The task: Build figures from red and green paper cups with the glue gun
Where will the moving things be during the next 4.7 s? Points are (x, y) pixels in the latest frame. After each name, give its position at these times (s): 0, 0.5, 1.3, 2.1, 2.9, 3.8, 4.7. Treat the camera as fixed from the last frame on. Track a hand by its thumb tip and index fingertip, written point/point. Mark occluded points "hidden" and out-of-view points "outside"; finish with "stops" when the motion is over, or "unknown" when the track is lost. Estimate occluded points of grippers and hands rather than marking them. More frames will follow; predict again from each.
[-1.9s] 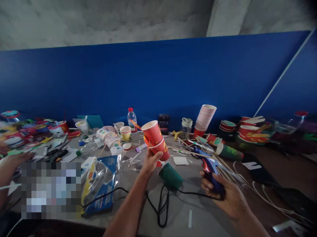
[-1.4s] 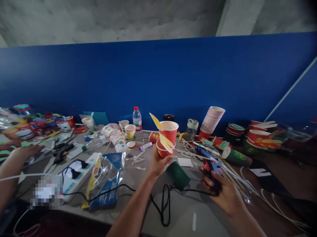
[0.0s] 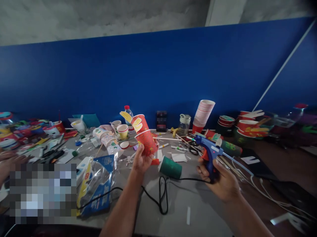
blue glue gun: (209, 151) (208, 155) (183, 155) (181, 158) stops
left hand: (143, 143)/(147, 136) (143, 142)/(152, 138) (144, 143)/(151, 140) stops
right hand: (213, 159)/(205, 158) (210, 163)/(202, 160) (180, 161)/(178, 163) (178, 165)/(177, 168) (178, 165)/(176, 169) (181, 164)/(186, 175) (180, 167)/(188, 179)

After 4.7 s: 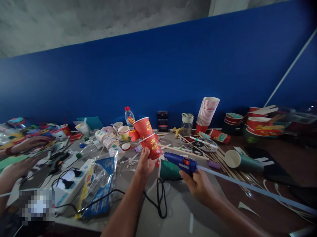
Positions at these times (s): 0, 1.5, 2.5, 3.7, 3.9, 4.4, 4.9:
right hand: (181, 171)/(190, 184) (179, 175)/(178, 173) (180, 173)/(180, 180) (181, 172)/(178, 168) (181, 171)/(178, 170) (180, 173)/(178, 173) (181, 173)/(178, 168)

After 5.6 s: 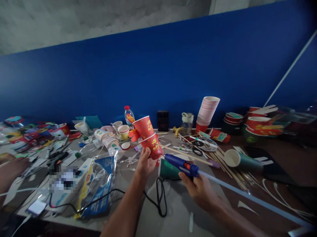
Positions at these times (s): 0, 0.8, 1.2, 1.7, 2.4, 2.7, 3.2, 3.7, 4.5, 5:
red paper cup figure with yellow ears: (148, 137) (151, 138) (149, 137) (149, 137) (148, 137) (145, 136) (140, 136) (140, 136) (141, 137) (143, 137)
blue glue gun: (184, 167) (183, 168) (184, 166) (183, 168) (183, 169) (190, 161) (208, 169) (207, 177) stops
green paper cup: (169, 170) (169, 170) (169, 170) (169, 170) (169, 170) (169, 170) (169, 170) (169, 170) (172, 163) (169, 160)
left hand: (148, 147)/(151, 139) (151, 149)/(153, 143) (149, 148)/(153, 139) (148, 147)/(152, 140) (147, 146)/(151, 139) (144, 145)/(148, 140) (140, 144)/(145, 138) (140, 145)/(145, 140) (144, 146)/(145, 139) (148, 147)/(150, 143)
right hand: (181, 171)/(178, 169) (181, 172)/(178, 169) (181, 172)/(179, 170) (180, 173)/(178, 172) (180, 173)/(178, 170) (184, 168)/(183, 176) (202, 162)/(199, 164) (210, 174)/(206, 182) (174, 172)/(172, 153) (170, 169)/(170, 150)

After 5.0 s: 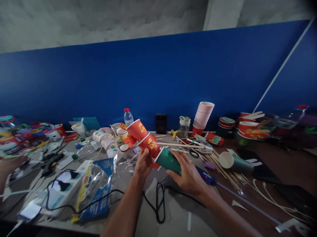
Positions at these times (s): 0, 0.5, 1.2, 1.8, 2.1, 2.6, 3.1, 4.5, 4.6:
red paper cup figure with yellow ears: (144, 138) (145, 138) (145, 139) (145, 139) (146, 139) (147, 139) (149, 140) stops
left hand: (148, 148)/(150, 145) (151, 149)/(153, 146) (151, 150)/(154, 144) (151, 150)/(154, 145) (152, 149)/(154, 146) (153, 150)/(156, 146) (156, 150)/(159, 147) stops

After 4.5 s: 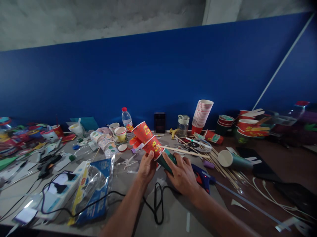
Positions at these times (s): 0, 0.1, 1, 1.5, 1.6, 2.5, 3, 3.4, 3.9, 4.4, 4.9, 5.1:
red paper cup figure with yellow ears: (147, 140) (147, 140) (148, 141) (148, 140) (148, 140) (148, 140) (148, 140) (149, 140) (149, 139) (153, 140) stops
right hand: (168, 169)/(162, 153) (168, 169)/(163, 153) (168, 169)/(162, 154) (168, 168)/(162, 153) (168, 168)/(162, 153) (168, 169)/(162, 154) (169, 168)/(162, 154) (168, 168)/(162, 153) (167, 169)/(163, 153) (168, 167)/(168, 150) (170, 167)/(170, 150) (169, 169)/(170, 153)

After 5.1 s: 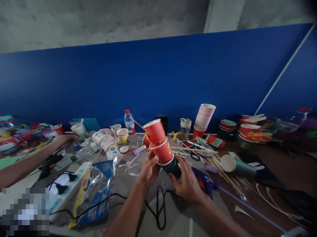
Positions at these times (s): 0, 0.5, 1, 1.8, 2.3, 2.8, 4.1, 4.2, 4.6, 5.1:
red paper cup figure with yellow ears: (158, 141) (159, 140) (163, 136) (175, 129) (174, 129) (173, 129) (158, 139) (157, 140) (159, 139) (159, 143)
green paper cup: (172, 167) (171, 168) (171, 167) (181, 160) (181, 160) (180, 160) (176, 166) (177, 166) (179, 163) (183, 162)
small yellow paper cutout: hidden hidden hidden hidden hidden (156, 155) (149, 150) (150, 150) stops
left hand: (160, 157)/(162, 146) (156, 154)/(160, 145) (147, 147)/(150, 152) (147, 154)/(149, 152) (152, 169)/(153, 163) (151, 159)/(158, 156) (156, 152)/(155, 150) stops
right hand: (172, 172)/(173, 156) (175, 172)/(174, 157) (178, 167)/(176, 155) (187, 162)/(187, 150) (187, 161)/(186, 149) (187, 160)/(186, 149) (181, 163)/(178, 154) (182, 162)/(178, 155) (184, 160)/(180, 153) (186, 157)/(183, 151)

